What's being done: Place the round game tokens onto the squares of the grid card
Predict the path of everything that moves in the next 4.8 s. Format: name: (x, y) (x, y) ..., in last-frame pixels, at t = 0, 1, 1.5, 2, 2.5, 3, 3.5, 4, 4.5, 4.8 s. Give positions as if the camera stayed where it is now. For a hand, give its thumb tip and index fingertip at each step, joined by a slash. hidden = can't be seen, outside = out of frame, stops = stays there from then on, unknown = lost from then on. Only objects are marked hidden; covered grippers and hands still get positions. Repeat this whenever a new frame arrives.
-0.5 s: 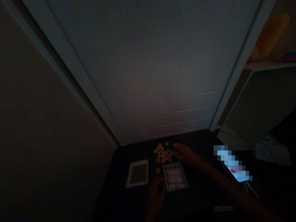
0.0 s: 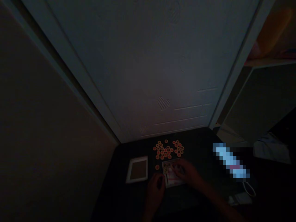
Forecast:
round orange game token: (173, 165) (185, 162) (185, 163) (175, 169) (166, 176) stops
right hand: (175, 170)/(173, 167) (187, 166)/(186, 163) (187, 167)/(186, 164) (176, 173)/(175, 171) (169, 179)/(168, 179) stops

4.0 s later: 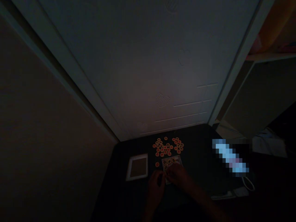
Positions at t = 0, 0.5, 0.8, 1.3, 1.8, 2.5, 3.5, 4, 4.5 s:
left hand: (165, 175)/(166, 176) (165, 175)/(166, 176) (165, 175)/(166, 175) (164, 175)/(166, 176) (164, 175)/(166, 176) (169, 172)/(165, 173) (170, 171)/(165, 173) (167, 169)/(164, 169) (161, 146)/(162, 143)
right hand: (168, 176)/(167, 175) (168, 175)/(166, 175) (168, 175)/(166, 175) (169, 175)/(166, 175) (188, 161)/(186, 160) (186, 171)/(184, 170) (186, 171)/(185, 170) (188, 170)/(185, 170) (190, 167)/(187, 167)

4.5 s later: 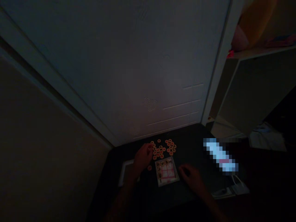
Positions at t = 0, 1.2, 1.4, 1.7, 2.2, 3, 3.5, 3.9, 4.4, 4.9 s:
round orange game token: (171, 147) (171, 147) (171, 147) (170, 147) (165, 146) (160, 178) stops
left hand: (152, 149)/(153, 147) (171, 146)/(170, 146) (171, 146)/(170, 146) (171, 146)/(169, 146) (167, 149)/(165, 146) (159, 182)/(161, 179) (160, 185)/(163, 181) (160, 185)/(162, 181) (159, 184)/(163, 182) (159, 184)/(163, 184)

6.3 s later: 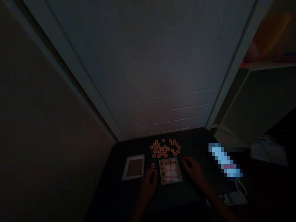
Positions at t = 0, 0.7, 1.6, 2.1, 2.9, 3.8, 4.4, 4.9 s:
round orange game token: (179, 151) (178, 152) (174, 162) stops
right hand: (183, 162)/(182, 160) (179, 154)/(178, 154) (175, 163)/(174, 162) (176, 164)/(173, 163) (177, 165)/(174, 164) (181, 170)/(179, 166) (182, 171)/(179, 167) (180, 172)/(178, 167)

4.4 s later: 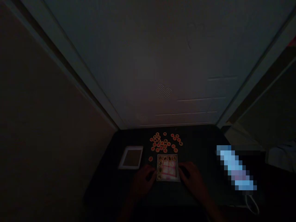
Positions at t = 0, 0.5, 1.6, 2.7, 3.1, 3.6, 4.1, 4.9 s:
round orange game token: (155, 136) (155, 136) (155, 136) (155, 136) (155, 136) (154, 136) (155, 136) (172, 166)
left hand: (155, 173)/(156, 173) (155, 172)/(156, 172) (154, 172)/(154, 169) (152, 171)/(154, 169) (153, 139)/(154, 137) (154, 137)/(155, 137) (155, 137)/(155, 136) (169, 169)/(173, 167)

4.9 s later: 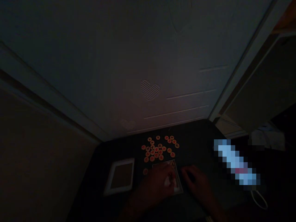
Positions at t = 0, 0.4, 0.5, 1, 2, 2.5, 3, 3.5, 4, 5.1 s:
round orange game token: (172, 177) (176, 185) (177, 186) (178, 187) stops
left hand: (170, 183)/(174, 179) (177, 189)/(179, 187) (177, 188)/(179, 186) (178, 198)/(180, 187) (179, 197)/(180, 190) (174, 189)/(176, 182) (149, 139)/(151, 138) (148, 141)/(151, 140) (151, 141)/(152, 140) (173, 192)/(175, 190)

